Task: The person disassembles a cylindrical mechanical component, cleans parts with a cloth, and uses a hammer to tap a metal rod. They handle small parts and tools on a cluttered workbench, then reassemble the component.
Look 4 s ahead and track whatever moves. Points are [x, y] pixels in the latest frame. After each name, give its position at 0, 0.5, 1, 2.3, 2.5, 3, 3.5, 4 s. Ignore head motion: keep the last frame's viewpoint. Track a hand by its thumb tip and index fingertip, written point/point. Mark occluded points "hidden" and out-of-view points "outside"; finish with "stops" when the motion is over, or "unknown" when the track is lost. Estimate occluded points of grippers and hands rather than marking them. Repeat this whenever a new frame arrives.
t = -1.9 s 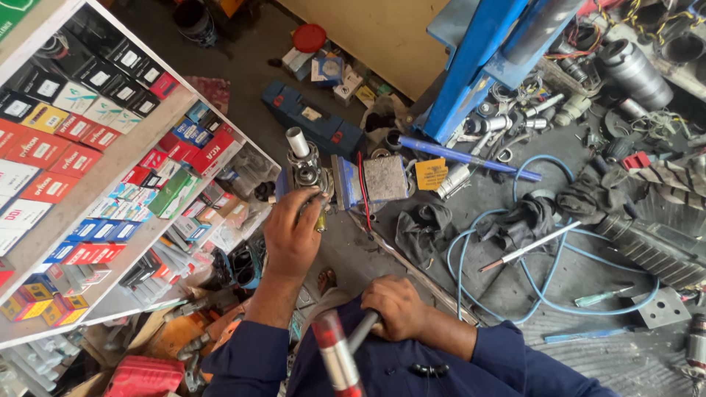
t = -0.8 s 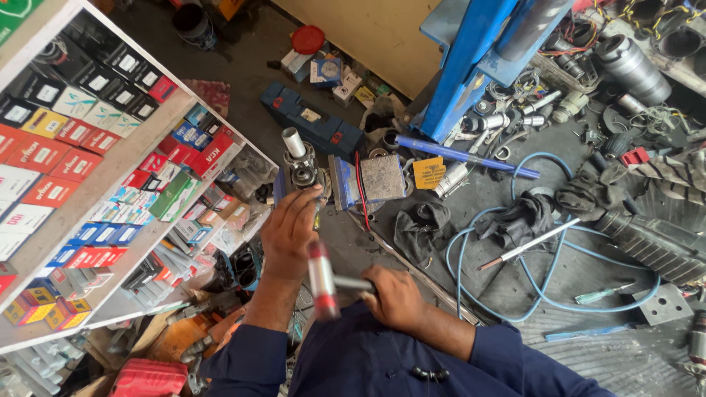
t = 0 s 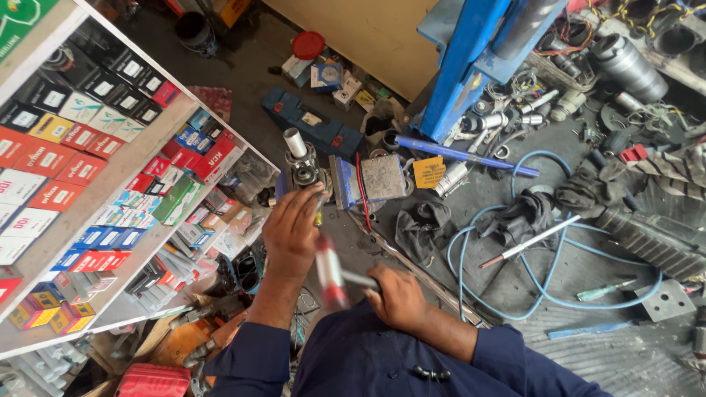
red-faced mallet: [355, 279] [346, 273] [350, 277] [367, 270] [427, 218] [470, 219] [471, 233] [471, 233]
yellow-handled screwdriver: [318, 215] [309, 209] [311, 208] [274, 216] [224, 166] [245, 135] [227, 109] hidden
left hand: [315, 205]/[317, 195] [319, 207]/[317, 192] [318, 204]/[314, 192] [293, 210]/[282, 197] [245, 168]/[236, 161] [251, 154]/[251, 156] [227, 138]/[232, 137] [241, 132]/[251, 140]
right hand: [366, 293]/[370, 274] [364, 288]/[368, 272] [364, 287]/[369, 270] [374, 288]/[379, 269] [418, 264]/[430, 252] [390, 257]/[413, 235] [244, 230]/[260, 205] [212, 159]/[234, 133]

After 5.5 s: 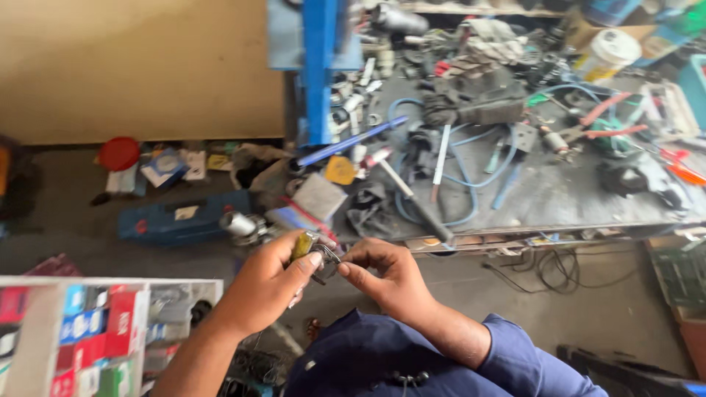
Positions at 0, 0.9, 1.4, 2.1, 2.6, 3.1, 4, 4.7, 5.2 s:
yellow-handled screwdriver: [301, 246] [447, 186] [423, 177] [388, 165] stops
black rag: [422, 152] [422, 152] [425, 150] [472, 155] [484, 174] [465, 148] [418, 135] stops
olive-grey rag: [441, 108] [441, 108] [441, 108] [441, 108] [441, 108] [433, 109] [471, 137] [441, 165] [446, 191]
small metal ring clip: [327, 254] [613, 42] hidden hidden hidden hidden hidden hidden hidden
left hand: [314, 259]/[325, 254] [551, 122]/[542, 122] [509, 114]/[514, 93] [575, 132]/[557, 120] [552, 129]/[558, 87] [531, 147]/[486, 124] [548, 134]/[535, 123] [550, 150]/[514, 130] [479, 163]/[516, 146]
right hand: [344, 272]/[342, 263] [609, 36]/[611, 38] [563, 111]/[564, 94] [577, 91]/[554, 103] [564, 102]/[541, 109] [562, 55]/[519, 49] [596, 59]/[591, 59] [534, 95]/[517, 110] [617, 60]/[594, 53]

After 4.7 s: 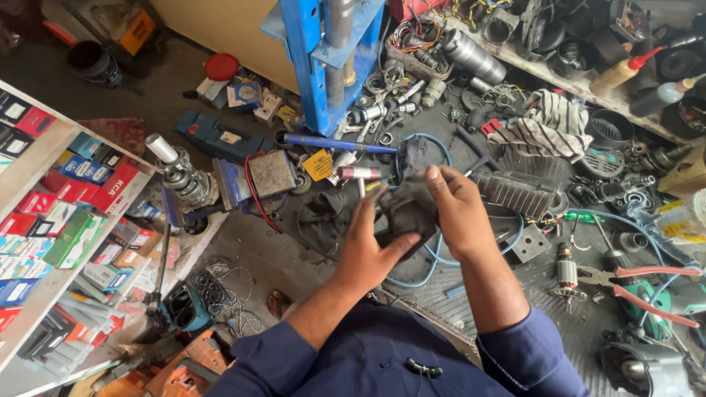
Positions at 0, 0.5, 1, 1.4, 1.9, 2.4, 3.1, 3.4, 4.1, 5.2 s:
silver metal piston tube: [161, 149] [161, 149] [161, 149] [161, 149] [161, 149] [161, 149] [161, 149] [162, 148] [176, 151] [167, 157]
olive-grey rag: [410, 212] [402, 240] [384, 233] [346, 221] [376, 218] [394, 164] [448, 154] stops
left hand: [411, 238]/[383, 192] [353, 211]/[409, 219] [339, 241]/[338, 230] [308, 251]/[315, 231] [301, 303]/[295, 240] outside [45, 228]/[71, 223] [55, 239]/[58, 261] [72, 241]/[63, 258] [29, 160]/[32, 115]
right hand: [429, 169]/[414, 177] [475, 164]/[475, 147] [400, 262]/[411, 256] [321, 295]/[318, 258] [293, 224]/[289, 220] [229, 178]/[241, 169] [26, 190]/[50, 156] outside/[37, 116] [59, 155]/[82, 130] [61, 170]/[83, 136]

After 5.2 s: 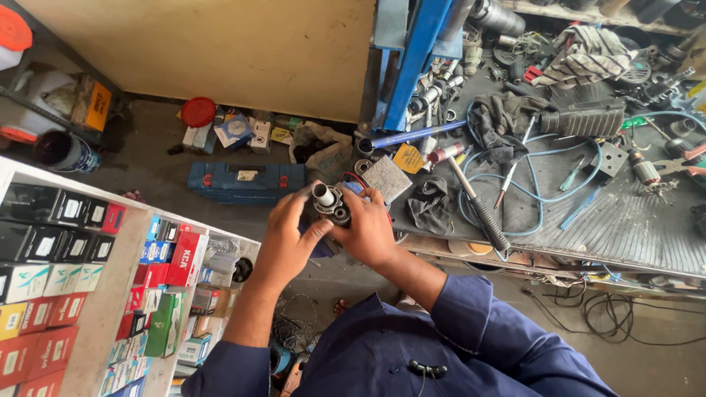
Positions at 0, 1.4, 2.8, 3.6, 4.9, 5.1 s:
cylindrical gear assembly: [334, 208] [482, 216] [702, 218] [683, 220] stops
silver metal piston tube: [323, 195] hidden hidden outside [700, 103] [698, 103]
left hand: [334, 221]/[317, 181] [384, 289]/[374, 278] outside outside outside outside
right hand: [326, 226]/[338, 188] [520, 221]/[534, 193] outside outside outside outside

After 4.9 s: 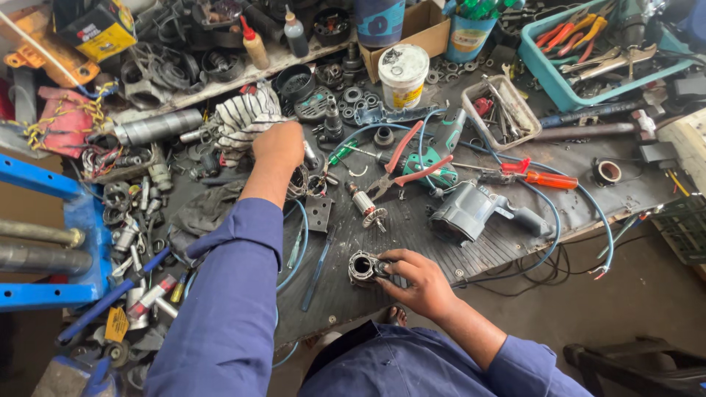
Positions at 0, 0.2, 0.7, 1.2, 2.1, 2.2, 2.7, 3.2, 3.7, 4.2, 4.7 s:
cylindrical gear assembly: [365, 268] [365, 266] [345, 273] [352, 272] [350, 270] [352, 270] [357, 272] [343, 265] [309, 279] [280, 276] [294, 256]
left hand: [298, 131]/[299, 131] [336, 158]/[329, 142] [345, 291]/[343, 253] [355, 288]/[354, 251] [355, 288]/[352, 250] [353, 286]/[350, 257] [363, 287]/[358, 256] [333, 287]/[324, 255] [295, 304]/[285, 269] [267, 288]/[259, 271] [267, 270]/[265, 246]
right hand: [380, 282]/[389, 273] [382, 281]/[390, 270] [365, 292]/[368, 283] [375, 286]/[370, 274] [378, 282]/[363, 271] [376, 283]/[361, 270] [384, 283]/[369, 272] [362, 286]/[363, 238] [323, 294]/[316, 257] [296, 286]/[290, 256] [312, 268]/[315, 243]

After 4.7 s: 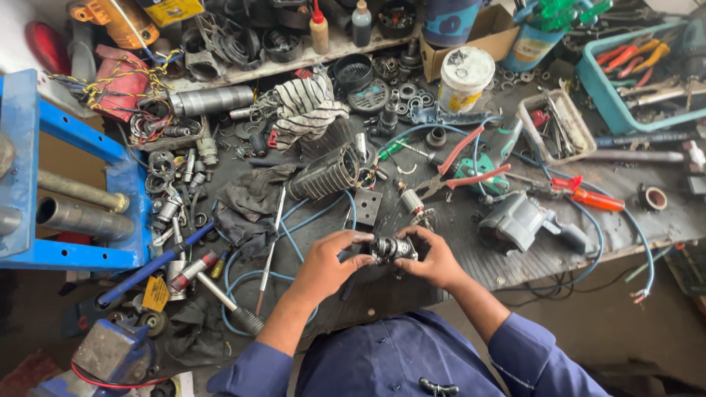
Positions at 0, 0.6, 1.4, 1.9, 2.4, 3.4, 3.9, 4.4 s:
cylindrical gear assembly: [388, 249] [429, 252] [430, 251] [431, 252] [433, 252] [430, 250] [435, 253] [437, 251]
left hand: [372, 261]/[370, 237] [425, 267]/[423, 235] [440, 266]/[429, 234] [441, 268]/[430, 236] [443, 268]/[431, 238] [439, 264]/[426, 234] [442, 267]/[431, 237] [448, 264]/[437, 234]
right hand: [398, 263]/[400, 238] [451, 274]/[449, 248] [460, 258]/[448, 248] [460, 258]/[445, 250] [464, 257]/[451, 248] [464, 256]/[447, 249] [464, 262]/[448, 255] [466, 258]/[451, 246]

